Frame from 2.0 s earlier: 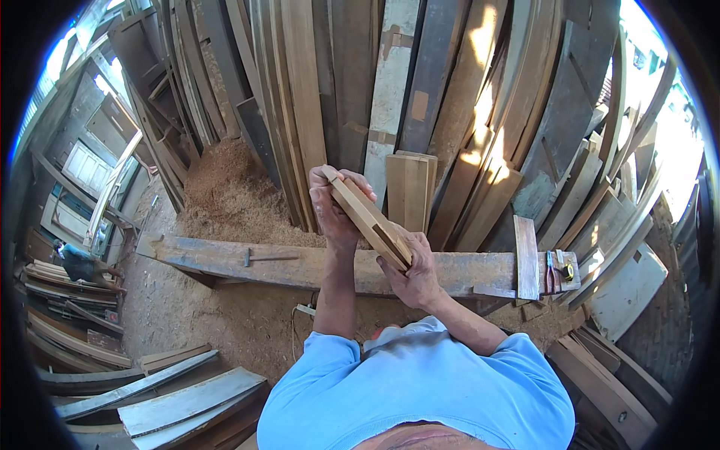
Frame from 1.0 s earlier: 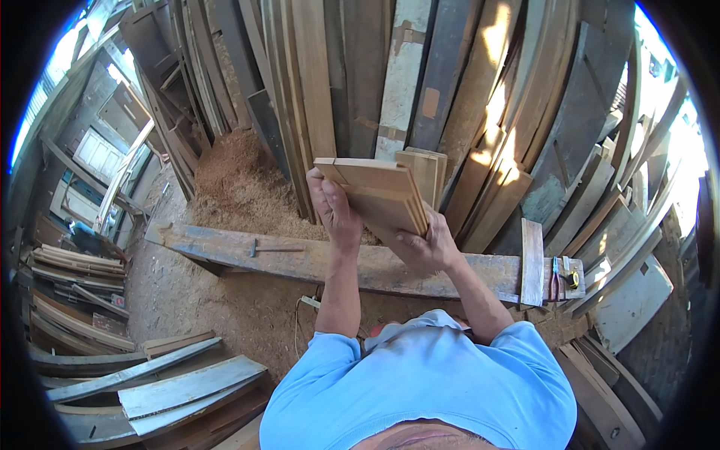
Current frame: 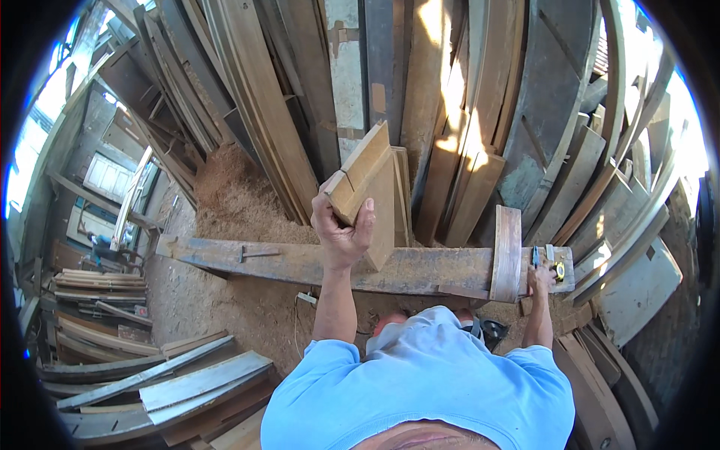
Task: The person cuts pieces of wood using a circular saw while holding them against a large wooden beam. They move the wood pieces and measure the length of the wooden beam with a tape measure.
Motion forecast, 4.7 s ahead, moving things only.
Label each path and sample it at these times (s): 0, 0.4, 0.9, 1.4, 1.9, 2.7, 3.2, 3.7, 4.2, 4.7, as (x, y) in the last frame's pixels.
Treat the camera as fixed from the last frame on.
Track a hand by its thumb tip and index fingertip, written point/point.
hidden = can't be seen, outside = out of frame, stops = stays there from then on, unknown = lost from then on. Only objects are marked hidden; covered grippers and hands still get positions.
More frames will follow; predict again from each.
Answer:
light brown wooden board: (371, 202) (359, 196) (338, 206) (316, 200) (296, 233) (357, 275) (340, 281) (331, 284) (341, 288) (346, 279)
yellow tape measure: (559, 271) (559, 271) (556, 267) (518, 258) (414, 278) (407, 270) (416, 274) (415, 293) (419, 296) (417, 275)
left hand: (367, 203)/(342, 191) (347, 194)/(315, 186) (355, 221)/(335, 211) (326, 218)/(314, 211) (270, 235)/(266, 230) (324, 278)/(337, 277) (292, 276)/(306, 262) (306, 260)/(308, 259) (305, 280)/(317, 272) (308, 279)/(317, 279)
right hand: (531, 269)/(547, 262) (536, 270)/(554, 261) (548, 272)/(562, 264) (526, 255)/(519, 255) (417, 283)/(418, 275) (427, 269)/(429, 269) (444, 273)/(437, 273) (431, 292)/(431, 294) (434, 291)/(433, 298) (434, 269)/(436, 274)

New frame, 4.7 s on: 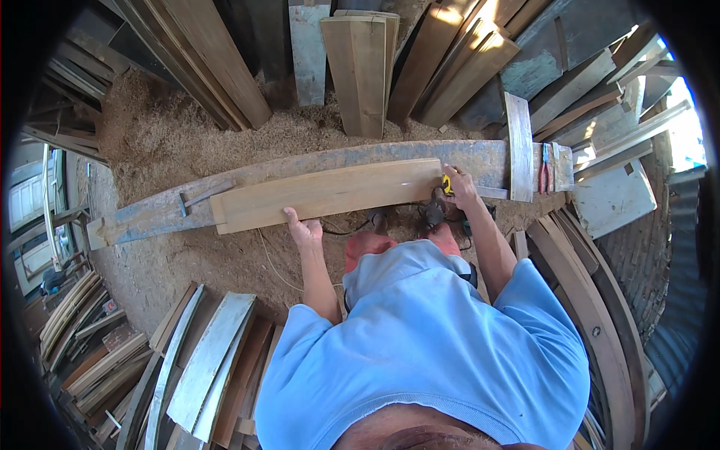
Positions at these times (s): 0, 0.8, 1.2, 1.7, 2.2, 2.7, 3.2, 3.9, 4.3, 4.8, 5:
light brown wooden board: (332, 192) (349, 179) (349, 179) (349, 179) (349, 178) (349, 182) (363, 188) stops
yellow tape measure: (447, 184) (409, 195) (398, 204) (431, 199) (383, 172) (419, 170) (481, 175) stops
left hand: (283, 207)/(289, 198) (369, 198)/(371, 208) (391, 198)/(392, 204) (289, 189)/(291, 194) (341, 204)/(314, 191) (341, 197)/(310, 192) (320, 179)/(295, 192) (312, 183)/(291, 198) stops
right hand: (443, 165)/(442, 169) (405, 182)/(403, 178) (391, 201)/(397, 179) (425, 205)/(420, 194) (377, 182)/(376, 170) (417, 179)/(412, 164) (480, 182)/(474, 165) stops

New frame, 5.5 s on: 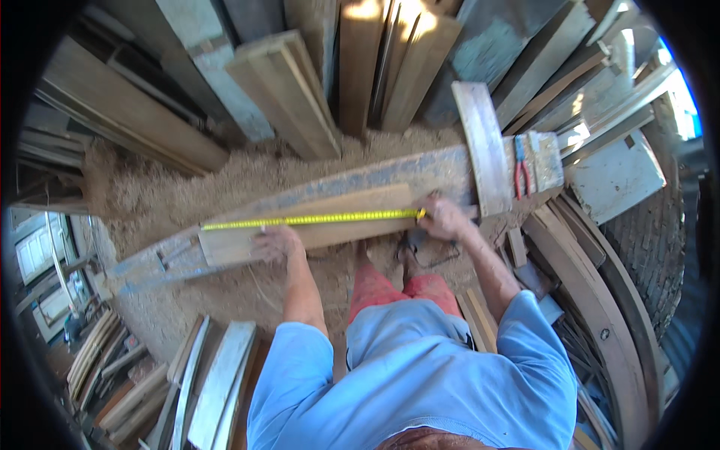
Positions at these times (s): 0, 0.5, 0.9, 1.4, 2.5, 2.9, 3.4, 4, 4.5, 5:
light brown wooden board: (309, 225) (311, 208) (313, 206) (308, 209) (311, 205) (319, 198) (322, 197) (321, 205) (328, 214) (328, 215)
yellow tape measure: (423, 214) (452, 247) hidden hidden hidden hidden hidden hidden hidden hidden
left hand: (267, 221)/(255, 236) (285, 207)/(261, 222) (289, 204)/(262, 222) (311, 234)/(280, 210) (317, 219)/(320, 190) (329, 186)/(329, 173) (335, 200)/(328, 171) (265, 202)/(239, 211) (273, 208)/(246, 215) (273, 208)/(246, 216)
right hand: (426, 221)/(419, 205) (445, 253)/(444, 241) (412, 257)/(419, 246) (429, 256)/(434, 248) (427, 270)/(429, 263) (426, 278)/(429, 271) (426, 274)/(430, 268) (401, 195)/(430, 172) (413, 203)/(440, 177) (414, 206)/(442, 178)

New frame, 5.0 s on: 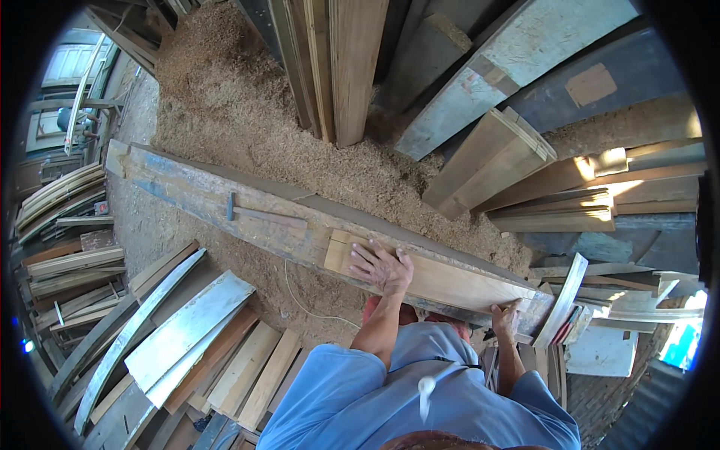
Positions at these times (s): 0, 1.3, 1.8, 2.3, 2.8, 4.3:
light brown wooden board: (433, 279) (430, 264) stops
yellow tape measure: hidden (433, 321) (482, 304) (514, 307) (526, 304) (519, 299)
left hand: (399, 250)/(369, 240) (425, 309)/(426, 310) (334, 237)/(333, 237) (321, 225)/(316, 225) (319, 228)/(311, 228) (301, 220)/(298, 221)
right hand: (494, 309)/(522, 300) (425, 318)/(442, 285) (472, 302)/(477, 285) (509, 311)/(514, 297) (524, 311)/(528, 298) (521, 307)/(523, 294)

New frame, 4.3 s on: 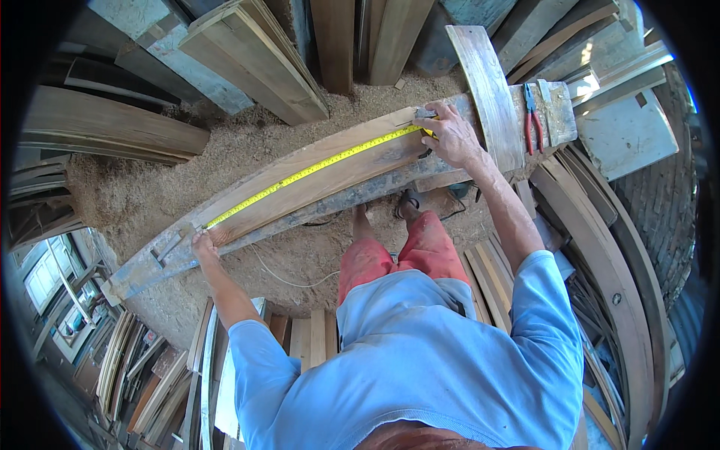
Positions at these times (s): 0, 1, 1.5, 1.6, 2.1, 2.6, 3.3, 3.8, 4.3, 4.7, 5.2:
light brown wooden board: (307, 177) (307, 177) (307, 177) (307, 177) (307, 177) (307, 177) (307, 177) (307, 177) (320, 164) stops
yellow tape measure: (430, 132) (377, 187) (287, 234) (271, 247) (200, 246) (191, 255) stops
wooden T-shaped saw guide: (489, 97) (489, 97) (489, 97) (489, 97) (489, 97) (489, 97) (501, 108) (422, 127) (384, 101) (387, 101) (398, 98)
left hand: (203, 229)/(202, 231) (214, 226)/(215, 226) (293, 229)/(301, 218) (278, 232)/(288, 221) (207, 248)/(200, 246) (310, 207)/(315, 161) (343, 192)/(359, 146) (358, 182)/(360, 141) (357, 197)/(361, 147) (361, 199)/(386, 173) (370, 196)/(395, 170)
right hand: (428, 139)/(417, 123) (377, 197)/(370, 181) (301, 239)/(285, 210) (284, 250)/(262, 217) (336, 184)/(335, 158) (478, 161)/(503, 169) (511, 160)/(515, 158) (454, 185)/(443, 181) (396, 173)/(393, 180) (399, 170)/(395, 172) (408, 168)/(406, 167)

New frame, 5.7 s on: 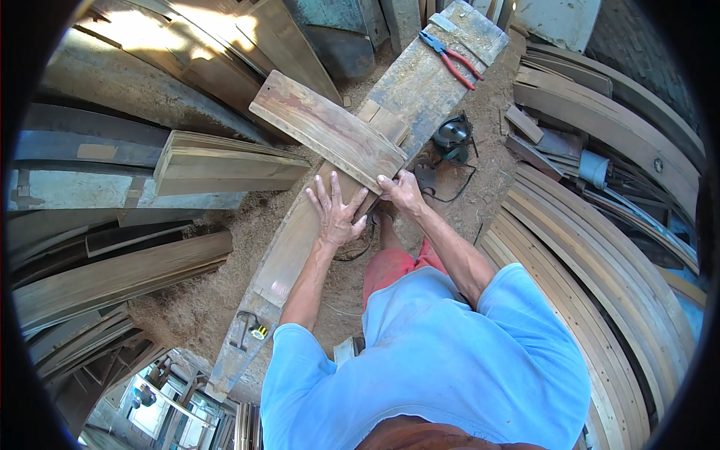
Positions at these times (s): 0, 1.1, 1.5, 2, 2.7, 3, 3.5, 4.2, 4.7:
light brown wooden board: (315, 209) (315, 207) (316, 212) (321, 209) (310, 205) (302, 219) (299, 253) (308, 218) (320, 200)
teal circular saw: (452, 138) (452, 138) (452, 138) (452, 138) (452, 138) (452, 138) (460, 151) (475, 175) (492, 177)
left hand: (362, 219)/(369, 187) (362, 217)/(345, 177) (361, 220)/(345, 179) (363, 216)/(346, 177) (360, 216)/(345, 175) (358, 225)/(342, 184) (362, 231)/(342, 188) (357, 222)/(342, 182) (360, 214)/(362, 186)
right hand: (379, 178)/(379, 173) (404, 157)/(413, 161) (418, 118)/(421, 118) (412, 149)/(422, 132) (437, 202)/(440, 193) (437, 183)/(435, 174) (450, 169)/(447, 163) (479, 169)/(476, 164) (491, 187)/(491, 179)

